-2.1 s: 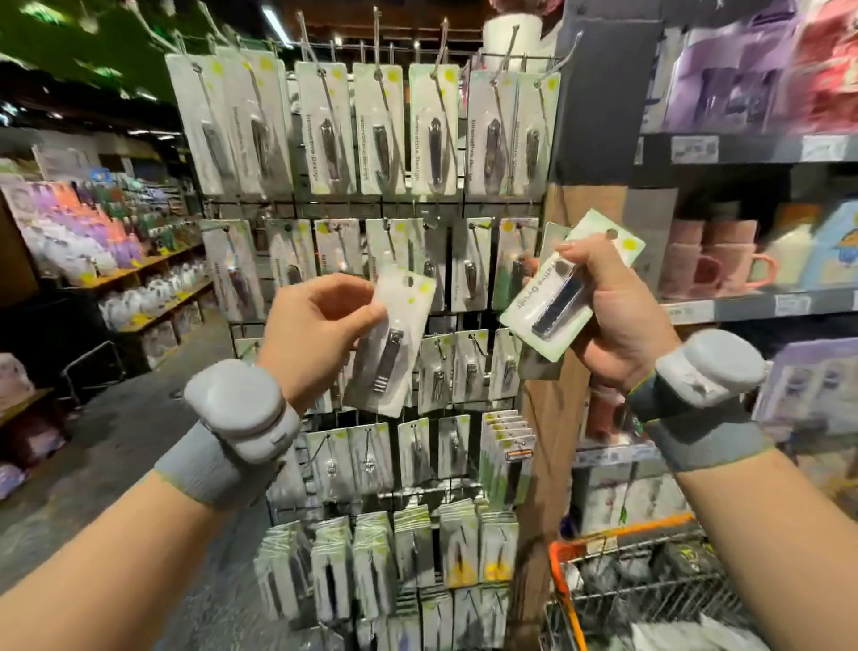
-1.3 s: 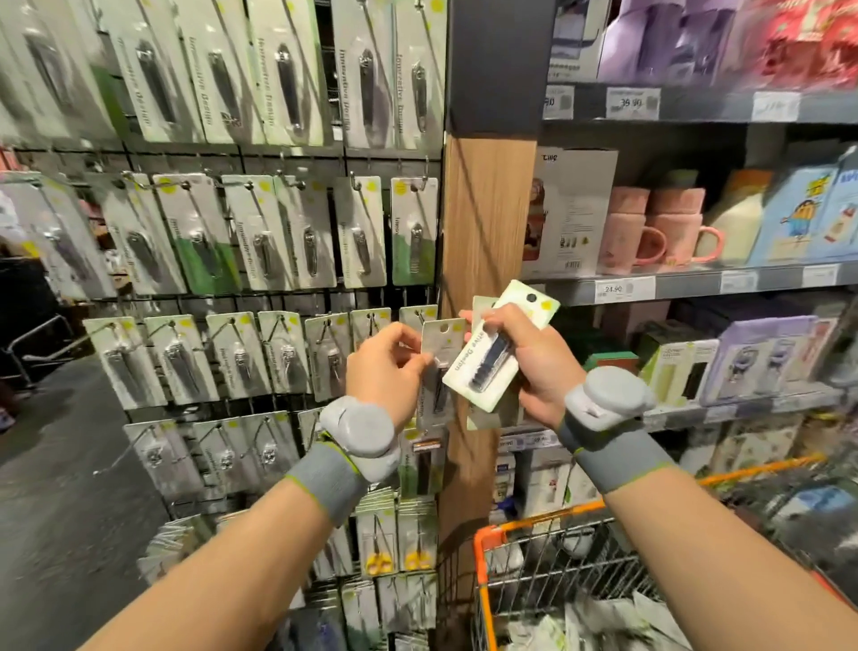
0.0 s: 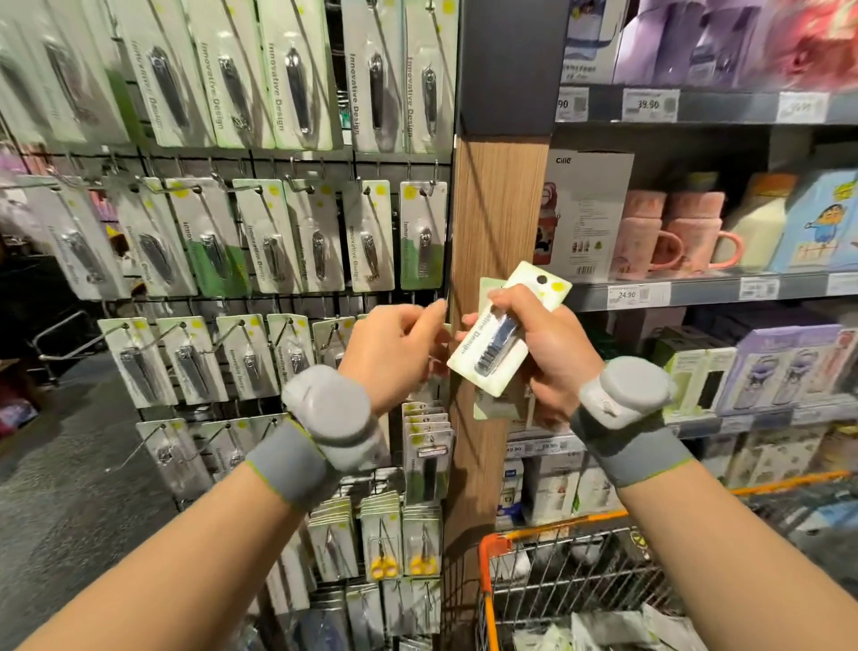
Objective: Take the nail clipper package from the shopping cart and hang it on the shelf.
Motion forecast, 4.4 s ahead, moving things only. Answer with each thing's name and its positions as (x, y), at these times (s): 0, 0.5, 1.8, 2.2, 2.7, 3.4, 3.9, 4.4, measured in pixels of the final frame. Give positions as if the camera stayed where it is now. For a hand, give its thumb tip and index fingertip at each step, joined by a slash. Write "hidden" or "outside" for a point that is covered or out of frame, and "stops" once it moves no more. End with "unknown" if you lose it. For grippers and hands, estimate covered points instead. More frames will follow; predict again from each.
green-edged nail clipper package: (505, 330) (459, 297) (93, 334) (53, 362) (127, 399) (141, 391) (169, 342) (175, 359)
white nail clipper package: (496, 392) (472, 353) (88, 384) outside (103, 404) (108, 414) (96, 405) (82, 379)
left hand: (445, 302)/(447, 344) (455, 307)/(438, 300) (108, 379)/(138, 326) (53, 321)/(50, 322) (116, 371)/(116, 377) (139, 348)/(146, 359) (158, 342)/(172, 350) (93, 365)/(115, 373)
right hand: (483, 300)/(481, 306) (525, 226)/(431, 275) (149, 304)/(152, 303) (81, 334)/(90, 331) (156, 350)/(161, 357) (142, 369)/(149, 374) (136, 360)/(135, 360) (162, 315)/(156, 324)

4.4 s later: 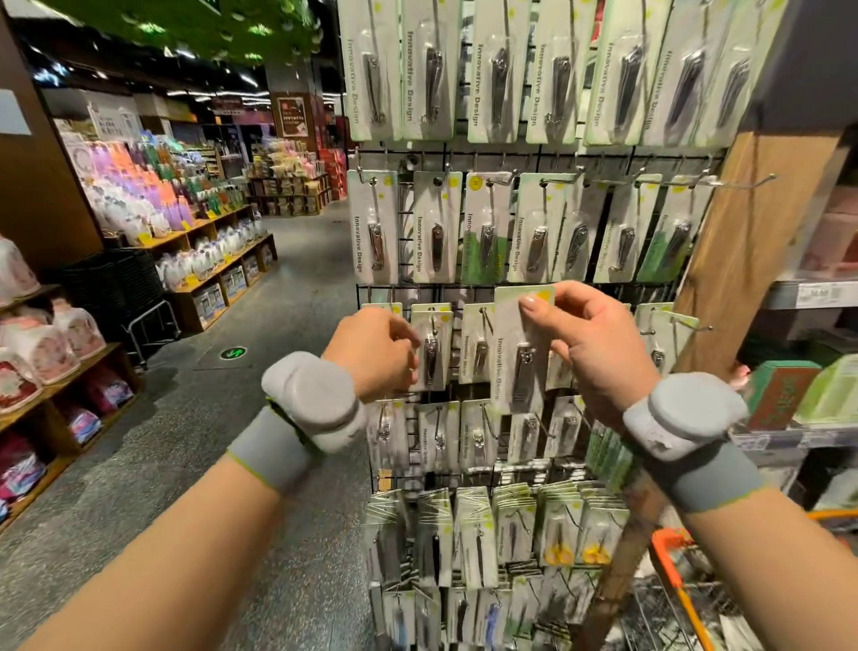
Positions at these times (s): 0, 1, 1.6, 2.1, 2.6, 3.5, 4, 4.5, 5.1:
white nail clipper package: (521, 352) (692, 352) (690, 359) (646, 342) (646, 347) hidden hidden hidden hidden
left hand: (401, 344)/(422, 352) (628, 311)/(641, 279) (649, 319)/(642, 319) (608, 313)/(610, 318) (627, 286)/(638, 286) outside (771, 636)/(742, 621) outside outside/(728, 637)
right hand: (519, 298)/(523, 305) (730, 295)/(736, 299) (661, 325)/(660, 324) (633, 316)/(634, 317) (691, 276)/(687, 274) outside unknown

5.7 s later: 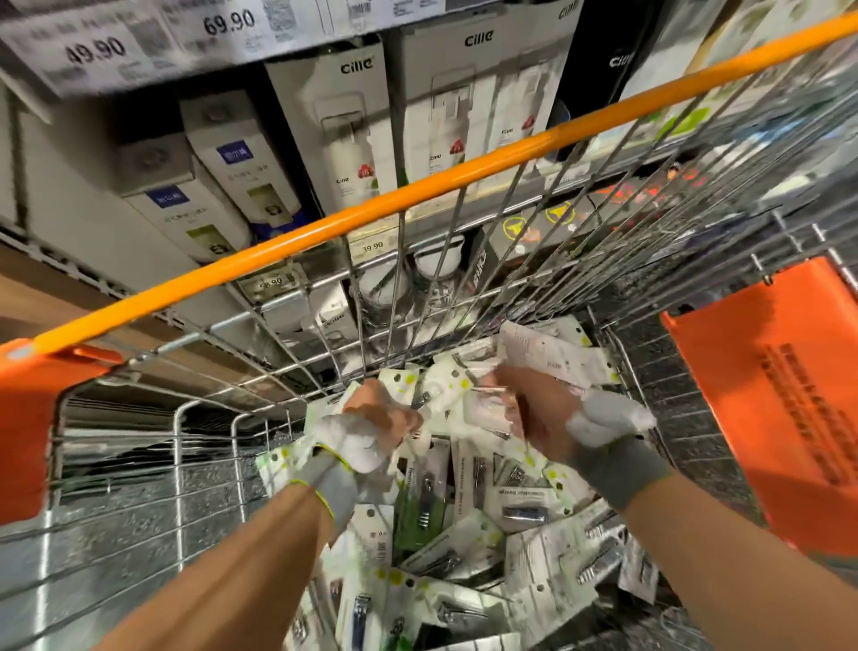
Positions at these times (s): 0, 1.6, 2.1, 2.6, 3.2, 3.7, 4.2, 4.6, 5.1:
green and white nail clipper package: (425, 498) (425, 498) (420, 493) (415, 489) (444, 452) hidden hidden hidden hidden
white nail clipper package: hidden hidden (526, 403) (509, 413) (629, 366) hidden hidden hidden hidden
white nail clipper package: hidden hidden (550, 417) (538, 414) (707, 365) hidden hidden hidden hidden
silver nail clipper package: hidden hidden (576, 393) (564, 381) (815, 260) hidden hidden hidden hidden
left hand: (417, 414)/(395, 394) (428, 423)/(425, 423) unknown

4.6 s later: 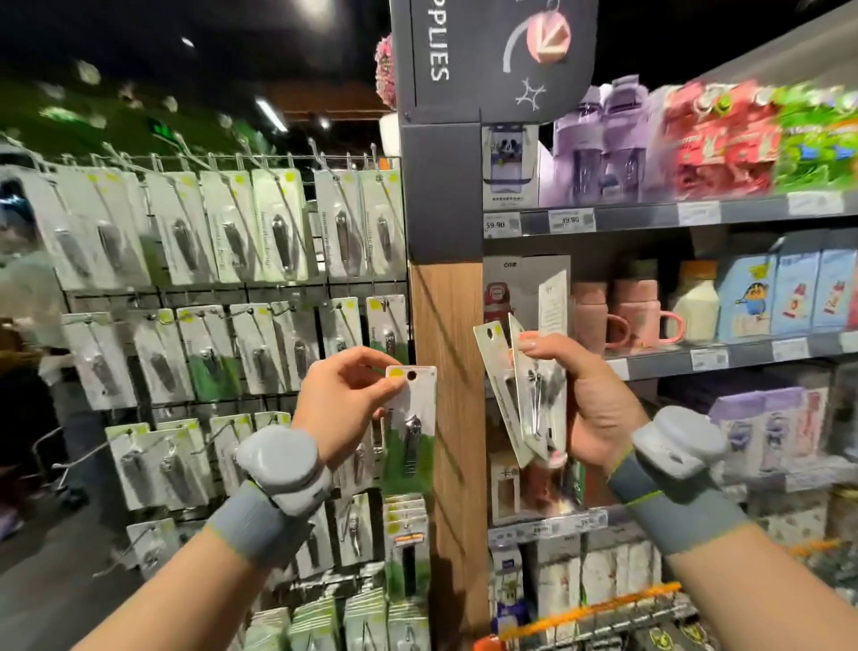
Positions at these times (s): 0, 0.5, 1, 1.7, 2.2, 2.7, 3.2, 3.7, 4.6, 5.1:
green and white nail clipper package: (410, 428) (387, 355) (377, 345) (386, 344) stops
white nail clipper package: (500, 389) (454, 338) (444, 330) (445, 334) (440, 340) (421, 365) (367, 415) (357, 462) (356, 490) (355, 495)
white nail clipper package: (532, 391) (471, 328) (454, 319) (457, 324) (485, 316) (483, 347) (455, 394) (414, 434) (388, 435) (385, 431)
silver nail clipper package: (554, 336) (491, 284) (473, 287) (477, 291) (507, 287) (507, 314) (477, 358) (439, 394) (409, 398) (406, 394)
left hand: (403, 374)/(403, 370) (370, 312)/(370, 312) (377, 291)/(374, 296) (394, 246)/(383, 272) (414, 277)/(413, 276) (405, 304)/(401, 302) (362, 355)/(356, 359) (331, 418)/(333, 423) (330, 445)/(336, 449) (336, 453)/(332, 451)
right hand: (515, 353)/(503, 337) (458, 289)/(444, 279) (436, 291)/(437, 283) (439, 291)/(429, 287) (475, 279)/(478, 279) (475, 310)/(477, 309) (450, 362)/(452, 362) (402, 399)/(409, 396) (385, 400)/(384, 404) (380, 398)/(386, 400)

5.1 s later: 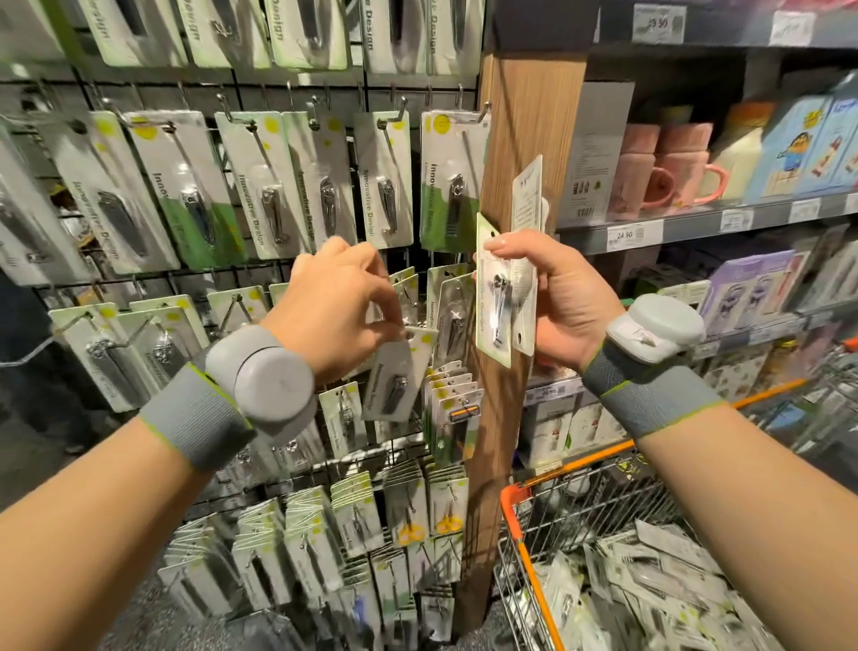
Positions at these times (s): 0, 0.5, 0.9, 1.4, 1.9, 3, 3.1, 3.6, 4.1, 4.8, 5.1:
white nail clipper package: (398, 376) (399, 337) (412, 331) (335, 346) (335, 346) (335, 346) (335, 346) hidden hidden hidden hidden
white nail clipper package: (495, 294) (498, 291) (497, 295) (506, 308) (428, 315) (348, 366) (346, 363) (352, 339) stops
silver nail clipper package: (527, 242) (529, 240) (528, 242) (526, 224) (548, 249) (415, 280) (408, 276) (426, 262) (418, 243) (396, 231) (402, 194)
left hand: (412, 326)/(406, 325) (391, 277)/(393, 283) (388, 272)/(386, 271) (483, 226)/(475, 241) (419, 238)/(425, 238) (352, 308)/(351, 302) (351, 308)/(354, 302) (341, 291)/(351, 290) (379, 194)/(374, 238) (360, 186)/(363, 183) (316, 237)/(332, 183)
right hand: (482, 251)/(499, 251) (482, 249)/(506, 252) (482, 252)/(502, 255) (485, 269)/(493, 257) (504, 250)/(502, 250) (364, 311)/(384, 293) (358, 316)/(380, 294) (368, 289)/(392, 274) (361, 207)/(416, 254) (440, 289)/(438, 270) (469, 197)/(468, 176)

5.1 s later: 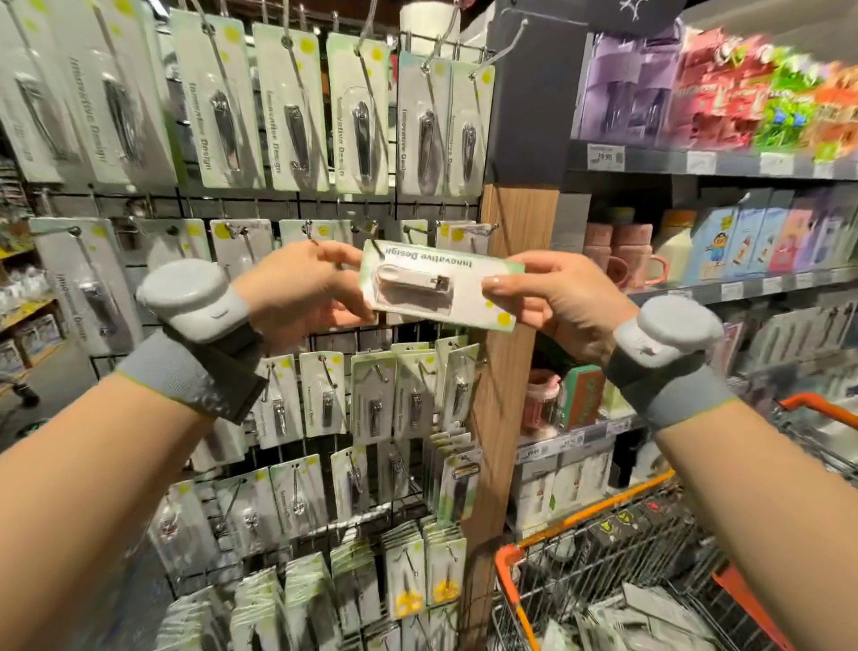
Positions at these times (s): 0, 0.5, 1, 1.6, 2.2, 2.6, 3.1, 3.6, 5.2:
silver nail clipper package: (440, 286) (423, 415) (319, 531) (296, 539) (296, 531) (297, 500) (290, 505) hidden hidden
left hand: (366, 315)/(382, 275) (401, 391)/(398, 372) (301, 505)/(289, 491) (273, 507)/(284, 507) (278, 492)/(291, 488) (267, 465)/(281, 452) (270, 469)/(276, 461) (450, 502)/(453, 499) (639, 607)/(632, 586)
right hand: (486, 288)/(486, 272) (394, 374)/(403, 356) (327, 506)/(336, 488) (320, 508)/(313, 508) (323, 491)/(316, 494) (322, 452)/(313, 446) (320, 457)/(316, 448) (497, 509)/(496, 506) (677, 603)/(668, 589)

